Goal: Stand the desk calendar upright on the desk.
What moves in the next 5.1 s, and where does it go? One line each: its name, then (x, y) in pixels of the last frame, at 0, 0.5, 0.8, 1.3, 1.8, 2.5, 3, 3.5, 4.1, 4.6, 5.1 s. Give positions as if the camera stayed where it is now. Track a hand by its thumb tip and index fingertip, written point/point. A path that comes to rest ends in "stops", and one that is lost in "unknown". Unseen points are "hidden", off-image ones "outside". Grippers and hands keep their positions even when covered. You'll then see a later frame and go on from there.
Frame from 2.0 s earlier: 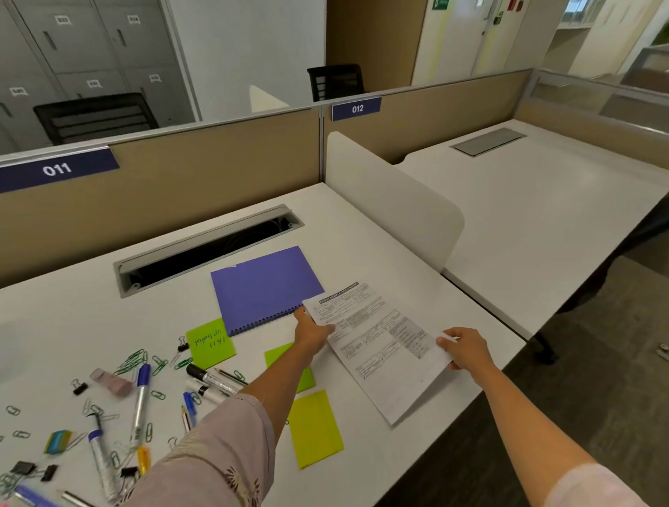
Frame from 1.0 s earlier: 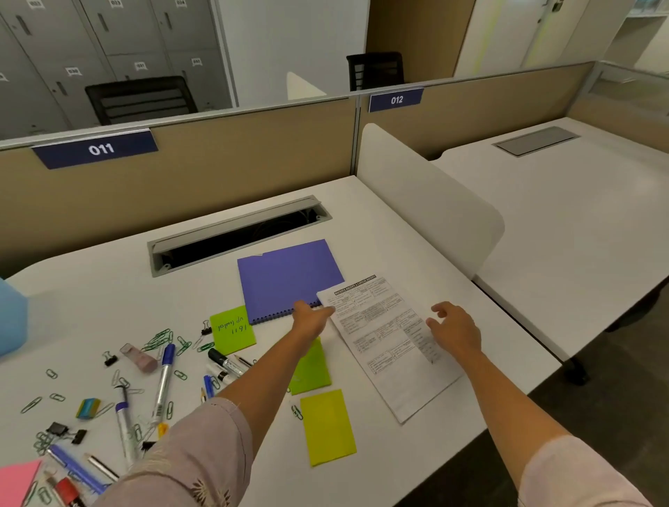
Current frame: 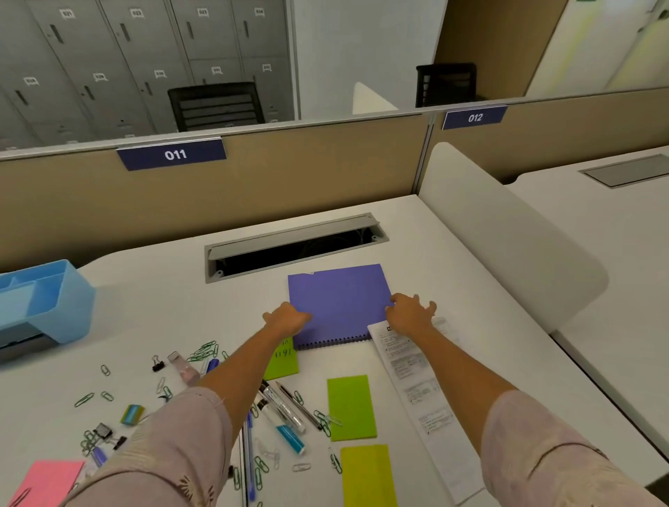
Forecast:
purple desk calendar: (341, 304) (339, 296) (341, 283) (338, 273) (348, 280) (352, 260) (351, 261) (351, 260) (350, 262) (357, 261) (367, 256)
left hand: (308, 311)/(295, 315) (308, 298)/(287, 295) (295, 285)/(285, 275) (301, 252)/(293, 249) (309, 242)/(290, 243) (313, 218)/(305, 225) (318, 231)/(298, 226) (307, 242)/(293, 238) (306, 246)/(293, 248) (321, 253)/(311, 244) (331, 250)/(321, 239)
right hand: (392, 307)/(392, 305) (385, 300)/(384, 298) (387, 295)/(394, 285) (393, 256)/(390, 257) (392, 247)/(400, 243) (404, 239)/(410, 232) (399, 240)/(405, 232) (397, 256)/(408, 252) (396, 257)/(406, 260) (403, 261)/(413, 265) (412, 262)/(419, 262)

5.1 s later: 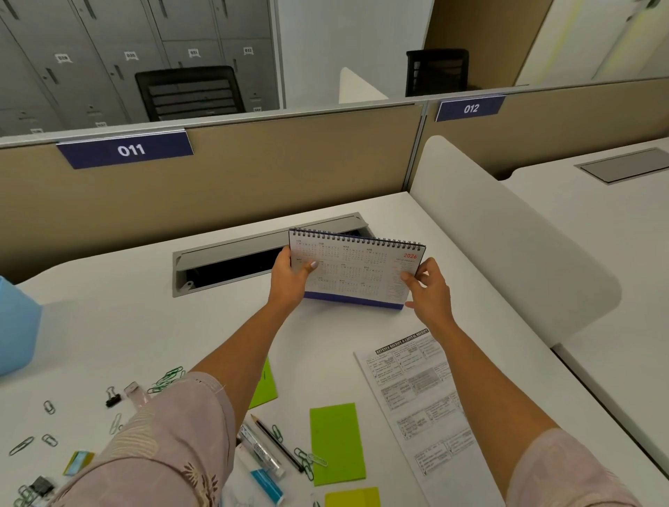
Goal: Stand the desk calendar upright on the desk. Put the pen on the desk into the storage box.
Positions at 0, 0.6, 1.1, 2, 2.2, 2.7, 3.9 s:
bunch of markers: (260, 460) (260, 460) (260, 460) (260, 460) (260, 460) (235, 458) (206, 430)
left hand: (313, 261)/(303, 248) (320, 261)/(300, 252) (307, 312)/(277, 291) (234, 487)/(217, 433) outside/(191, 466) outside (115, 495)/(106, 475)
right hand: (405, 274)/(412, 274) (400, 285)/(410, 272) (385, 311)/(420, 288) (269, 472)/(279, 415) (256, 482)/(261, 431) (244, 497)/(241, 459) (213, 450)/(226, 441)

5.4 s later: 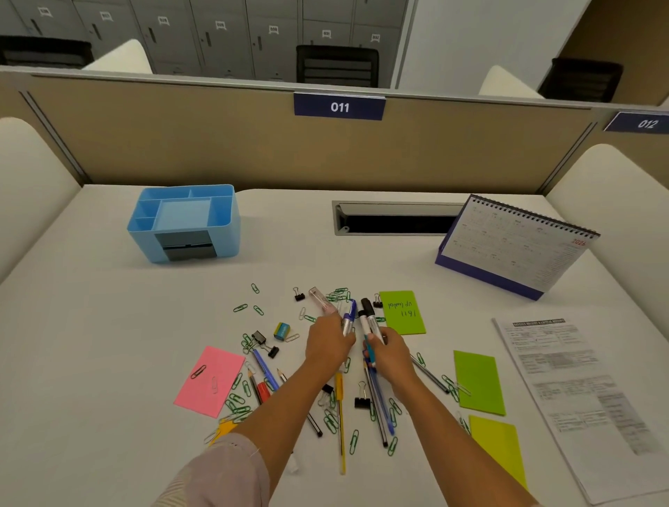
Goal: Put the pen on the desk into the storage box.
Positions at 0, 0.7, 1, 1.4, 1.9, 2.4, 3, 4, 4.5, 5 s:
bunch of markers: (366, 326) (353, 325) (358, 318) (364, 311) (339, 315) (319, 292) (285, 298) (171, 180) (155, 180) (144, 179)
left hand: (351, 331)/(343, 327) (353, 321)/(354, 317) (349, 325)/(353, 324) (351, 325)/(351, 313) (284, 317)/(306, 303) (308, 304)/(327, 306) (258, 296)/(278, 320) (158, 318)/(149, 297) (161, 313)/(149, 291) (161, 311)/(148, 289)
right hand: (369, 332)/(367, 333) (359, 319)/(357, 314) (339, 313)/(348, 311) (346, 315)/(349, 309) (322, 313)/(326, 294) (293, 305)/(298, 297) (268, 288)/(280, 292) (170, 164)/(181, 167) (162, 167)/(172, 174) (143, 170)/(150, 167)

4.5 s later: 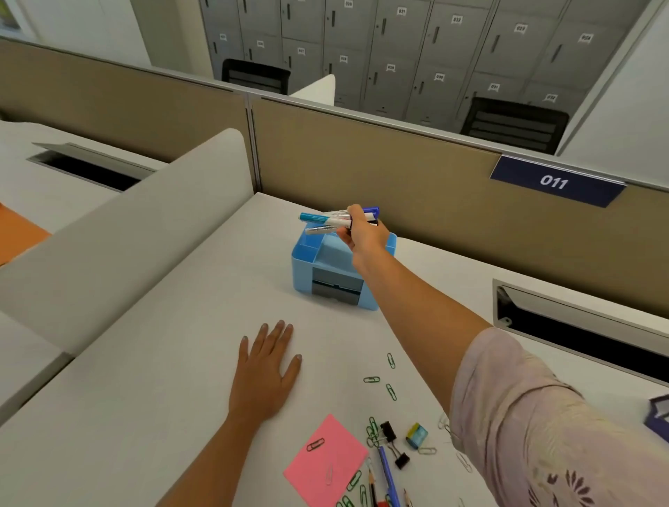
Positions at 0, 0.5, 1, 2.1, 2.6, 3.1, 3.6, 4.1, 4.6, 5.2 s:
bunch of markers: (339, 220) (328, 215) (321, 217) (314, 225) (317, 225) (313, 229) stops
blue and yellow eraser: (416, 435) (416, 435) (416, 435) (416, 435) (416, 435) (416, 435) (416, 435) (416, 435) (413, 435) (428, 449)
left hand: (295, 355)/(288, 323) (295, 353)/(288, 322) (299, 356)/(290, 323) (299, 358)/(289, 324) (299, 358)/(290, 324) (299, 358)/(290, 324) (299, 359)/(290, 325) (286, 379)/(280, 348) (288, 438)/(278, 395) (290, 440)/(279, 398)
right hand: (348, 207)/(352, 215) (327, 205)/(336, 204) (315, 208)/(324, 205) (328, 209)/(349, 198) (327, 194)/(332, 192) (325, 213)/(329, 197) (358, 243)/(355, 233) (384, 341)/(377, 330) (392, 434)/(393, 409) (430, 461)/(427, 435)

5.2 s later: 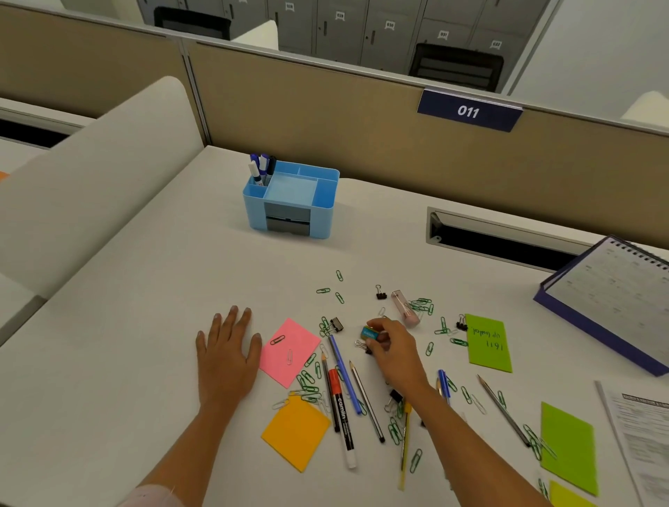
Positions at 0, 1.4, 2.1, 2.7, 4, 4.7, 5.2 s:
red-capped marker: (342, 416) (343, 421) (301, 327) (278, 144) (267, 169) stops
left hand: (256, 336)/(245, 311) (256, 337)/(246, 312) (256, 327)/(248, 301) (257, 312)/(249, 288) stops
right hand: (370, 340)/(368, 322) (321, 374)/(344, 374) (315, 304)/(321, 306) (292, 134)/(293, 136) (286, 161)/(284, 144) (344, 239)/(345, 234) (392, 326)/(409, 309)

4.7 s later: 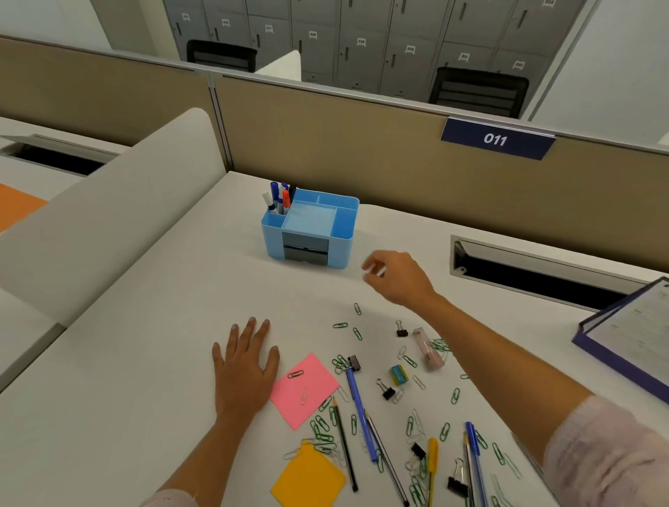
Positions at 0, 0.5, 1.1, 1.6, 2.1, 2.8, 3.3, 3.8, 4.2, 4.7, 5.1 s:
small pink stapler: (428, 349) (425, 349) (390, 265) (351, 213) (341, 236) (336, 238) (336, 238) (336, 238) (336, 238) hidden hidden
blue and yellow eraser: (398, 374) (398, 374) (398, 374) (398, 374) (398, 374) (398, 374) (398, 374) (378, 315) (359, 222) (349, 229) (342, 236)
right hand: (364, 274)/(364, 268) (413, 368)/(432, 349) (397, 261)/(403, 256) (358, 203)/(358, 200) (340, 236)/(343, 232) (358, 248)/(357, 239) (399, 387)/(386, 362) (371, 325)/(369, 315) (353, 224)/(358, 219) (346, 222)/(347, 206) (366, 274)/(363, 265)

